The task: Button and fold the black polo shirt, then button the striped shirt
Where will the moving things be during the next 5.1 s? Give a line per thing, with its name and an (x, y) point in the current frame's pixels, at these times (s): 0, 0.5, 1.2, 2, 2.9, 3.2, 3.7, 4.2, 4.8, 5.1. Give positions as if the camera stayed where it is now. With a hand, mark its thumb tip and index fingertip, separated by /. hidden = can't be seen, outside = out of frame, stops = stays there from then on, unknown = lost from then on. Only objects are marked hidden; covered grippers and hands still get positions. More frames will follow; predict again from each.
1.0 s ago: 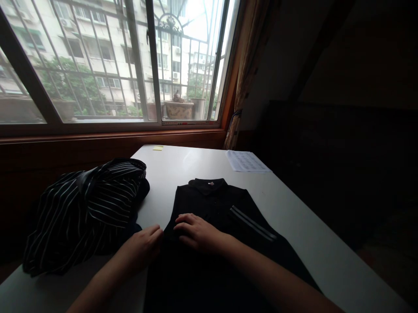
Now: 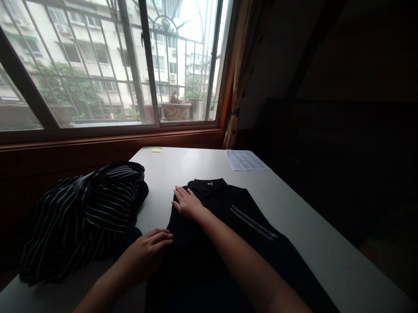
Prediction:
black polo shirt: (216, 259) (219, 260) (220, 270) (219, 264) (219, 264) (219, 264) (221, 256) (232, 249) stops
left hand: (160, 251)/(178, 245) (163, 249)/(177, 246) (169, 250)/(176, 245) (171, 247)/(182, 233) (171, 247)/(180, 234) (167, 240)/(174, 225) (168, 238)/(170, 223) (177, 238)/(179, 222) (186, 188)/(182, 187) (184, 189)/(181, 190)
right hand: (173, 202)/(174, 190) (194, 210)/(192, 199) unknown

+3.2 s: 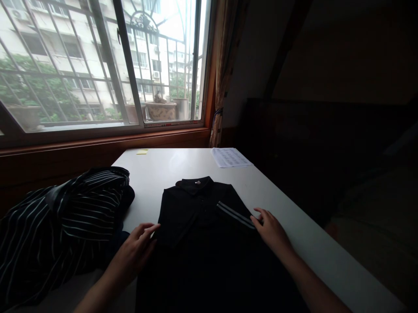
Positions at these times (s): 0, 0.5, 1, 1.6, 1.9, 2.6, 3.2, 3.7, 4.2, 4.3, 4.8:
black polo shirt: (208, 256) (208, 250) (218, 242) (220, 243) (219, 241) (216, 234) (217, 232) (227, 235) (227, 237) (226, 237) (220, 233)
left hand: (155, 242)/(162, 227) (156, 240)/(157, 225) (165, 239)/(167, 223) (173, 189)/(170, 188) (171, 190)/(168, 191) (143, 200)/(141, 202) (144, 229)/(155, 230) (174, 272)/(179, 273) (173, 189)/(171, 187) (175, 188)/(171, 187) (163, 190)/(160, 190)
right hand: (254, 217)/(254, 210) (252, 215)/(255, 219) (250, 200)/(252, 204) (258, 208)/(261, 206) (263, 211)/(262, 210) (233, 190)/(231, 188) (276, 221)/(282, 229) (274, 201)/(280, 205) unknown

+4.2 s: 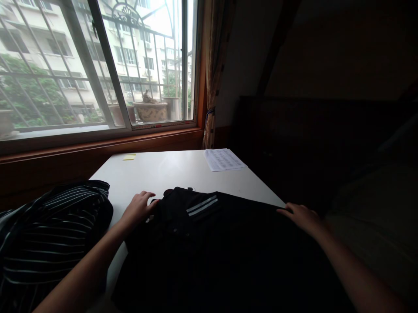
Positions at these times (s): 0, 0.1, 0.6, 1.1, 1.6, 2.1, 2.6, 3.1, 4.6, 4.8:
black polo shirt: (219, 254) (218, 254) (212, 250) (204, 239) (201, 243) (202, 249) (212, 261) (217, 257) (211, 252) (211, 252)
left hand: (158, 202)/(157, 198) (161, 200)/(158, 198) (148, 202)/(145, 202) (137, 205)/(139, 200) (108, 306)/(124, 294) (93, 306)/(114, 298) outside (181, 238)/(180, 217) (167, 227)/(161, 211) unknown

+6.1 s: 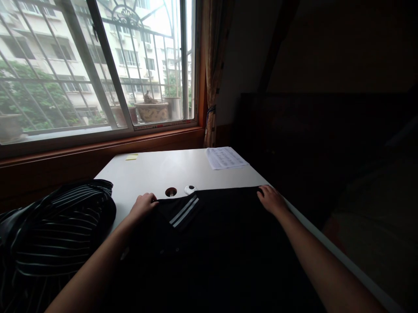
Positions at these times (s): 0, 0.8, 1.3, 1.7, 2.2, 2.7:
black polo shirt: (214, 248) (207, 228) (206, 230) (212, 238) (214, 248) (214, 248)
left hand: (157, 202)/(156, 202) (147, 195)/(146, 194) (186, 244)/(194, 225) (169, 278)/(182, 250) (182, 296)/(194, 261) (182, 296)/(193, 262)
right hand: (260, 192)/(259, 187) (241, 182)/(242, 177) (209, 216)/(205, 200) (270, 215)/(268, 208) (221, 271)/(214, 238) (311, 246)/(298, 225)

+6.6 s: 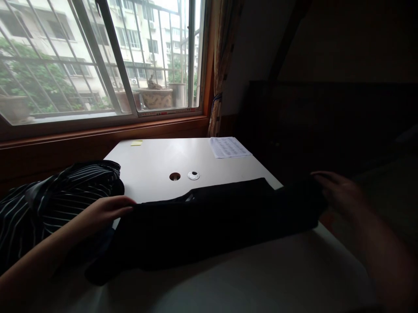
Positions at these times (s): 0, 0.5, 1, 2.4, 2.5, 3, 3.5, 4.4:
black polo shirt: (212, 224) (206, 217) (207, 224) (206, 224) (205, 225) (202, 223) (204, 222) (206, 221)
left hand: (134, 209)/(137, 209) (143, 204)/(142, 207) (112, 226)/(113, 215) (109, 267)/(110, 242) (108, 268)/(109, 243) (102, 263)/(98, 244) (102, 266)/(106, 241) (148, 251)/(154, 229)
right hand: (313, 175)/(312, 173) (268, 170)/(269, 169) (260, 179)/(267, 172) (207, 192)/(204, 193) (182, 203)/(181, 203) (141, 216)/(146, 212) (144, 213)/(149, 209) (150, 205)/(153, 202)

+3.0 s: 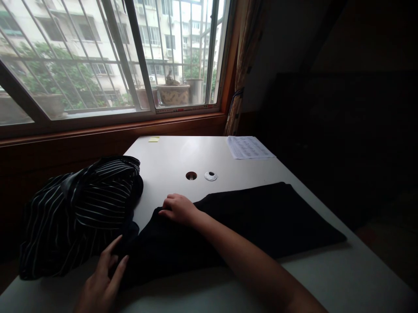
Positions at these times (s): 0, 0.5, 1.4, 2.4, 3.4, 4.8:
left hand: (124, 258)/(120, 238) (124, 261)/(127, 237) (165, 251)/(171, 229) (198, 242)/(202, 219) (188, 209)/(187, 206) (186, 211)/(185, 207)
right hand: (159, 214)/(164, 211) (161, 212)/(166, 208) (168, 205)/(171, 201) (238, 213)/(234, 198) (280, 184)/(280, 183) (297, 192)/(295, 189)

